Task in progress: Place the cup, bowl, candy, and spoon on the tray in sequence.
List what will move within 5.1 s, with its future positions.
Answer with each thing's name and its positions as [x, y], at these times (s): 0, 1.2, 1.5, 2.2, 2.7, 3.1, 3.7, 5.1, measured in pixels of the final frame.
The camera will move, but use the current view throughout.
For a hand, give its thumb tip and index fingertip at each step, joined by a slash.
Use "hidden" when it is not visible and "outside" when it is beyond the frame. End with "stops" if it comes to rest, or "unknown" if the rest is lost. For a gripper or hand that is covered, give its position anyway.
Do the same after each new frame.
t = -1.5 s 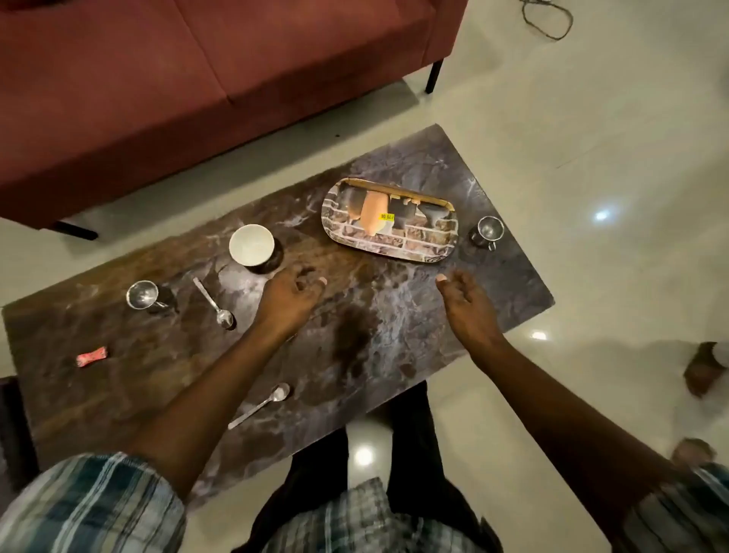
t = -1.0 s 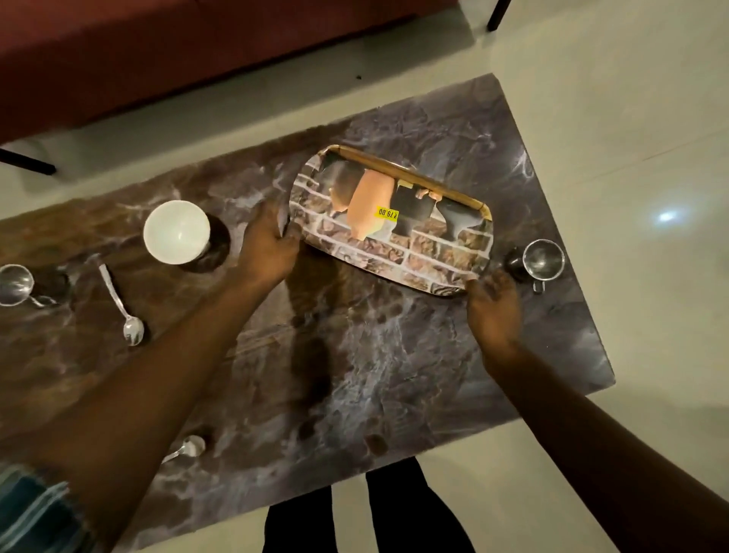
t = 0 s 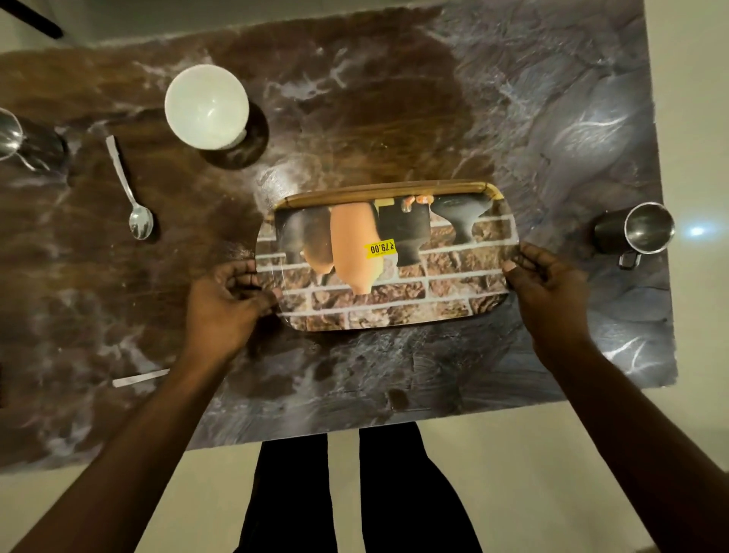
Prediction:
small steel cup: [642, 229] [648, 228] [628, 217] [304, 227] stops
small steel cup: [14, 137] [14, 137] [14, 137] [14, 137] [14, 137] [14, 137] [18, 139] [376, 228]
left hand: [276, 297]/[259, 269] [633, 240]/[615, 220] [607, 213]/[596, 201] [287, 239]/[288, 225] [292, 234]/[290, 225] [236, 225]/[233, 221] outside/[5, 147] [361, 247]/[366, 245]
right hand: [508, 267]/[510, 248] [674, 230]/[653, 219] [649, 227]/[627, 212] [323, 217]/[308, 208] [336, 220]/[319, 243] [322, 207]/[335, 194] [11, 131]/[32, 118] [398, 222]/[386, 213]

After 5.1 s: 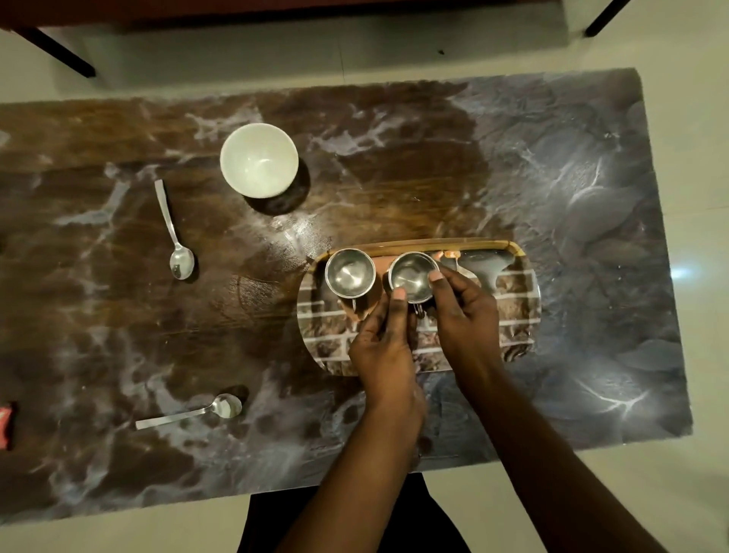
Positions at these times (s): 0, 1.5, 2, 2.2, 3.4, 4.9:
white bowl-shaped cup: [259, 161] [259, 161] [263, 174] [305, 249] [387, 342] hidden
left hand: [401, 296]/[402, 293] [222, 178]/[210, 161] [217, 181]/[227, 162] [246, 250]/[251, 227] [333, 340]/[331, 325] outside
right hand: [436, 274]/[423, 264] [298, 162]/[310, 141] [308, 173]/[306, 162] [354, 249]/[357, 242] [434, 343]/[436, 337] [7, 261]/[3, 247]

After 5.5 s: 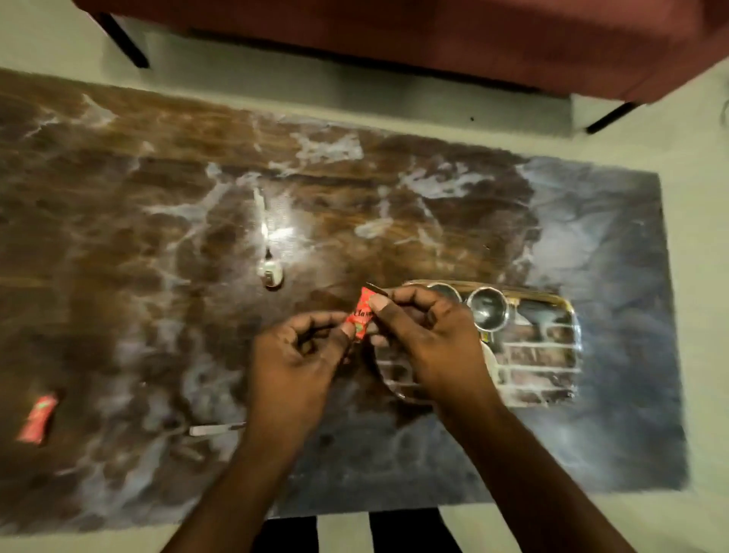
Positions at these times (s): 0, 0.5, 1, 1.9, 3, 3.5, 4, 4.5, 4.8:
red wrapped candy: [362, 312] [549, 329] [506, 318] hidden [511, 319] stops
red wrapped candy: [38, 420] [38, 420] [38, 420] [38, 420] [213, 391] [579, 349] [535, 322] stops
left hand: [362, 332]/[365, 324] [559, 355]/[568, 352] [513, 340]/[519, 342] [137, 452]/[135, 452] [229, 395]/[235, 379] [565, 373]/[557, 341] [544, 355]/[526, 331] [556, 360]/[549, 333] [368, 307]/[369, 292]
right hand: [391, 307]/[390, 310] [553, 318]/[550, 318] [515, 304]/[517, 306] [261, 401]/[259, 399] [251, 399]/[243, 392] [585, 351]/[586, 357] [546, 318]/[543, 321] [567, 305]/[563, 315] [442, 273]/[442, 284]

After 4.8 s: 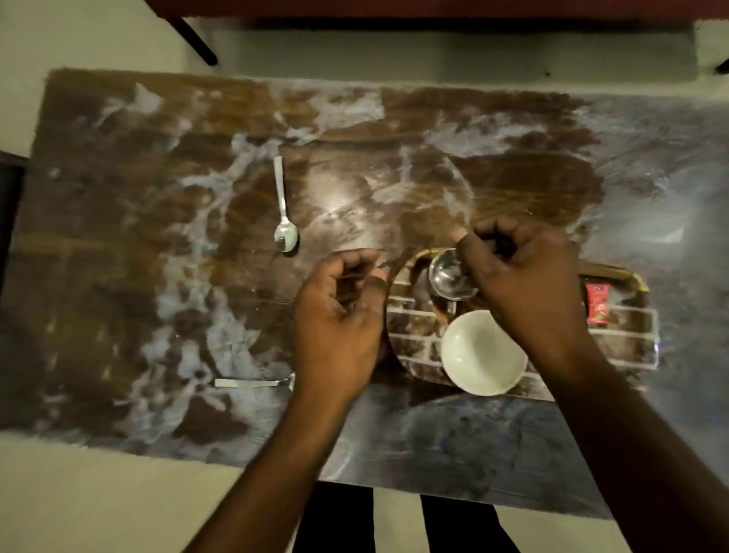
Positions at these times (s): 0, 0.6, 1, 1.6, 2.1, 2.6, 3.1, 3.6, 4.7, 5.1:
steel spoon: [282, 206] [281, 205] [306, 229] [640, 368] [577, 346] [585, 346] stops
steel spoon: [265, 383] [265, 383] [265, 383] [265, 383] [265, 383] [265, 383] [265, 383] [268, 380] [579, 385] [563, 375]
left hand: [364, 268]/[365, 252] [212, 262]/[215, 247] [282, 234]/[291, 231] [635, 384]/[638, 382] [567, 353]/[579, 356] [577, 367]/[587, 366] [304, 394]/[315, 401] [248, 387]/[254, 389] [594, 393]/[603, 398] [564, 380]/[570, 384]
right hand: [449, 231]/[449, 244] [283, 244]/[290, 244] [367, 269]/[372, 268] [721, 384]/[719, 377] [639, 347]/[635, 339] [649, 349]/[647, 336] [396, 370]/[398, 365] [315, 373]/[314, 377] [646, 391]/[641, 383] [633, 380]/[624, 372]

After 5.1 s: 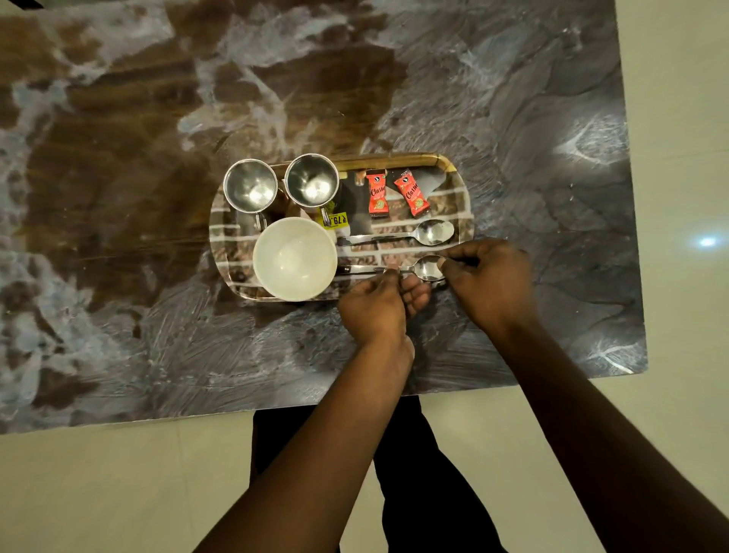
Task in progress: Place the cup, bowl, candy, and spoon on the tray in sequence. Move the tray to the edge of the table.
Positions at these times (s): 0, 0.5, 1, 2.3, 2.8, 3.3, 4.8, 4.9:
brick-patterned serving tray: [342, 228] [342, 228] [340, 228] outside outside outside outside outside
steel spoon: [394, 270] outside stops
left hand: [393, 274]/[402, 277] [351, 285]/[352, 298] [205, 222]/[202, 213] outside outside outside outside outside
right hand: [449, 259]/[443, 253] [455, 246]/[457, 240] [468, 211]/[463, 203] outside outside outside outside outside

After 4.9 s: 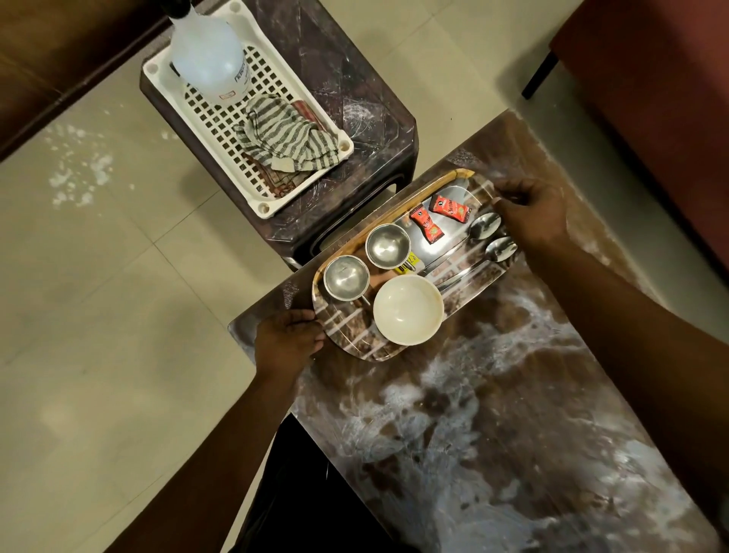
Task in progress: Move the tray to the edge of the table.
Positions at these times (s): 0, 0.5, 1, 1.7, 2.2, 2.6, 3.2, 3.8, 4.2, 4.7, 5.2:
white spray bottle with black trigger: [205, 48] [205, 48] [205, 48] [205, 48] [205, 48] [213, 43] outside outside outside outside outside
striped cloth: [287, 136] [287, 136] [287, 136] [287, 136] [277, 127] [280, 145] [260, 91] [227, 285] outside outside outside
left hand: [312, 329]/[313, 321] [264, 324]/[264, 312] [7, 339]/[8, 322] outside [133, 34]/outside [187, 40]/outside outside unknown
right hand: [495, 202]/[495, 193] [431, 295]/[429, 268] [255, 397]/[260, 368] [134, 136]/[192, 119] [251, 125]/[302, 116] [277, 151]/[310, 141] [205, 62]/[253, 51] [103, 292]/[215, 257] outside unknown

